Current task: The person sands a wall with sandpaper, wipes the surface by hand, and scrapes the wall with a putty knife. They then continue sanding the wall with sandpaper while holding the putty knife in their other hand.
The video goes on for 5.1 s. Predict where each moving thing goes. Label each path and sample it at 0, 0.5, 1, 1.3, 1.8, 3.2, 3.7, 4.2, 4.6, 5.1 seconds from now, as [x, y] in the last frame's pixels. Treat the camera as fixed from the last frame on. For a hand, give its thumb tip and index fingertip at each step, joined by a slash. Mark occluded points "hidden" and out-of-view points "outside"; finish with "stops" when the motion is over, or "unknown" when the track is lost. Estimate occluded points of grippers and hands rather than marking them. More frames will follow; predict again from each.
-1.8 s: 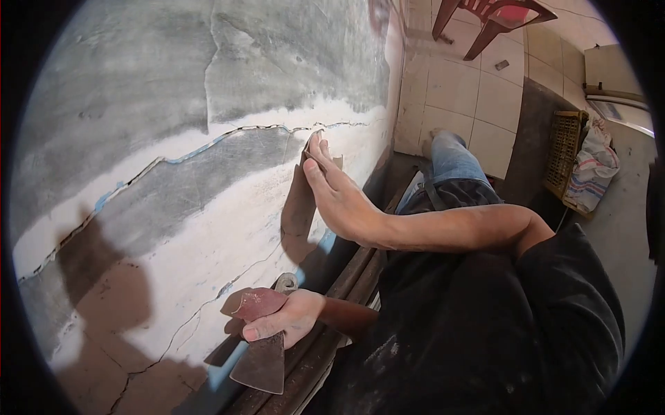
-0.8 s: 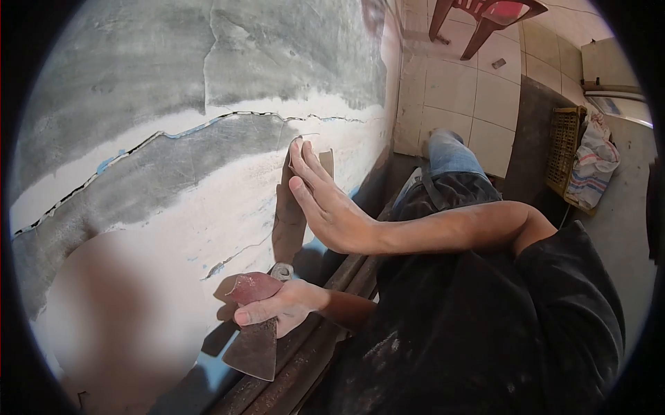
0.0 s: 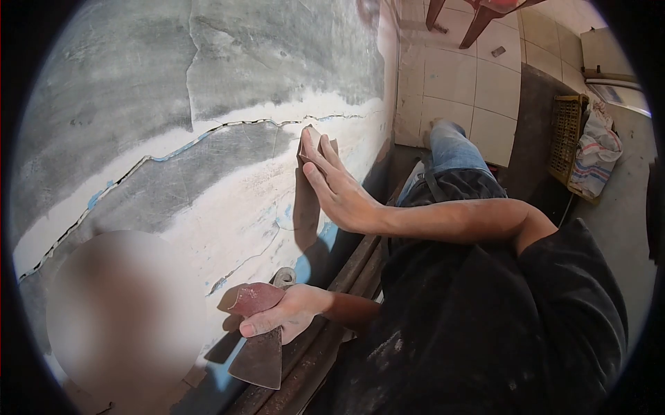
sheet of sandpaper with pale backing: [311, 143] [304, 142] [307, 147] [305, 147] [292, 125] [344, 118] [349, 97] [350, 124] [322, 148] [314, 155]
metal putty knife: [261, 354] [262, 353] [258, 346] [258, 343] [255, 351] [250, 339] [251, 342] [249, 336] stops
small folded reddish sandpaper: [255, 298] [255, 296] [253, 292] [254, 289] [252, 295] [247, 286] stops
left hand: [240, 328]/[234, 301] [243, 327]/[236, 304] [241, 319]/[230, 298] [240, 314]/[229, 293] [235, 312]/[225, 295] stops
right hand: [308, 169]/[308, 134] [300, 182]/[290, 140] [303, 179]/[287, 144] [301, 179]/[284, 145] [294, 167]/[272, 141] [341, 91]/[323, 75] [346, 67]/[315, 84] [320, 103]/[325, 104] [302, 140]/[310, 131] [293, 139]/[325, 128]

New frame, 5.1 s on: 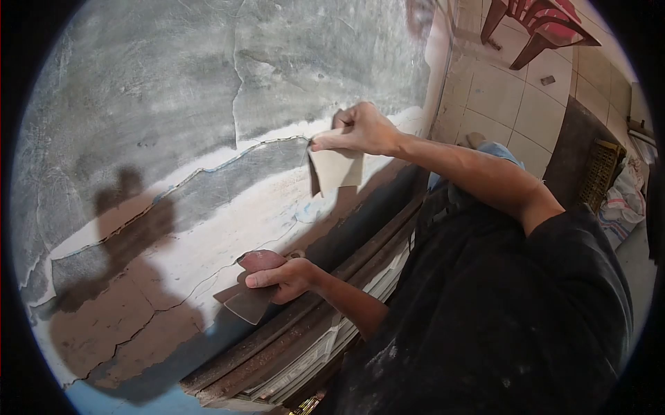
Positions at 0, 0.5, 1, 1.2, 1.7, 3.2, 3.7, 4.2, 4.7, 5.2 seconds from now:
sheet of sandpaper with pale backing: [337, 167] [349, 157] [338, 165] [347, 161] [349, 160] [347, 161] [345, 159] [332, 166] [338, 164] [350, 161]

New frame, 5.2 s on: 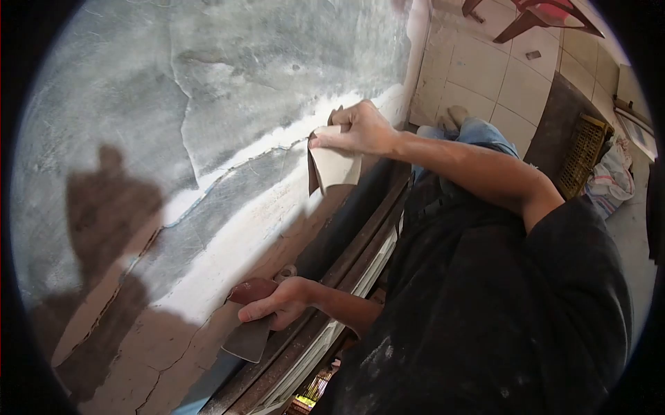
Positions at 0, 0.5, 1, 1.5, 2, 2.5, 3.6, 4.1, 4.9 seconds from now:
sheet of sandpaper with pale backing: [336, 162] [332, 166] [312, 181] [316, 170] [342, 162] [326, 175] [341, 164] stops
right hand: [311, 149]/[338, 140] [309, 148]/[340, 147] [296, 165]/[330, 156] [301, 155]/[332, 143] [318, 157]/[348, 138] [306, 163]/[348, 153] [323, 154]/[345, 138] [314, 154]/[350, 146] [320, 151]/[355, 146]

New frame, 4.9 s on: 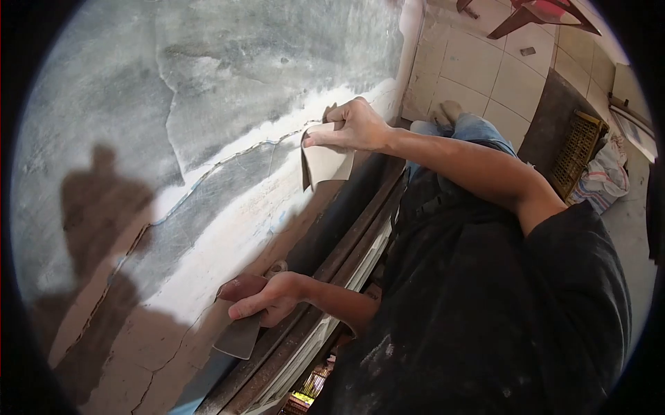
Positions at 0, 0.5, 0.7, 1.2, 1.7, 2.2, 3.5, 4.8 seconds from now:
sheet of sandpaper with pale backing: [327, 159] [315, 173] [320, 170] [306, 183] [319, 169] [300, 184] [305, 183] [318, 173]
right hand: [310, 145]/[346, 140] [297, 161]/[333, 145] [296, 165]/[336, 147] [290, 171]/[323, 153] [295, 161]/[324, 145] [289, 167]/[318, 156] [290, 169]/[327, 158] [294, 165]/[326, 153]

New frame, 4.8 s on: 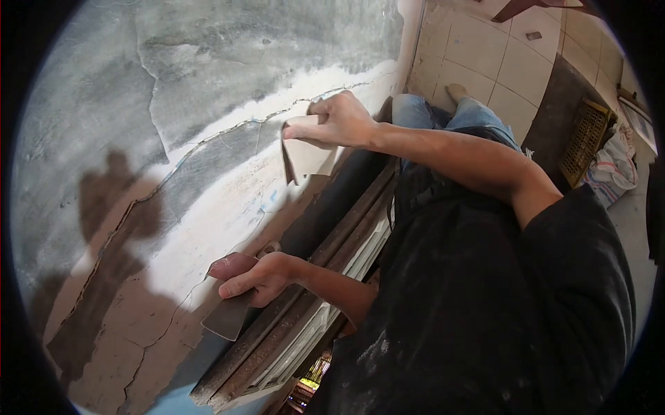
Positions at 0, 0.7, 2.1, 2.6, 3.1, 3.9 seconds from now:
left hand: [219, 294]/[222, 262] [221, 295]/[240, 263] [221, 296]/[232, 258] [219, 293]/[227, 259] [220, 295]/[218, 268] [218, 294]/[218, 265]
right hand: [283, 143]/[318, 132] [288, 140]/[326, 129] [287, 138]/[318, 126] [293, 135]/[327, 119] [285, 148]/[309, 126] [281, 132]/[315, 121]

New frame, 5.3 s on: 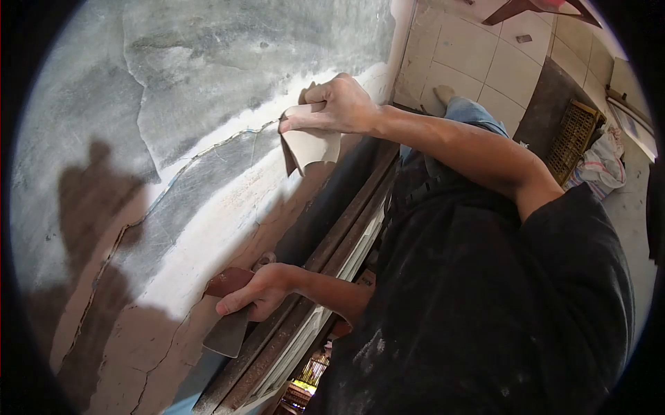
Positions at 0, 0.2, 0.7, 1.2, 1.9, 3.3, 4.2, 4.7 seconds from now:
sheet of sandpaper with pale backing: [311, 143] [298, 148] [348, 131] [376, 134] [399, 122] [357, 170] [384, 153] [375, 173]
metal putty knife: [229, 331] [228, 331] [263, 273] [315, 167] [348, 150] [317, 172] [335, 158] [321, 171]
small folded reddish sandpaper: [229, 281] [228, 281] [279, 232] [360, 158] [386, 157] hidden hidden hidden
left hand: [217, 309]/[215, 287] [216, 310]/[216, 283] [254, 252]/[254, 226] [333, 149]/[360, 153] [375, 160]/[379, 136] [330, 170]/[346, 138] [373, 154]/[379, 138] [368, 154]/[371, 149]
right hand: [284, 135]/[313, 114] [279, 141]/[307, 118] [350, 118]/[350, 109] [410, 139]/[385, 132] [408, 152]/[411, 90] [385, 220]/[349, 170] outside [381, 216]/[357, 164]

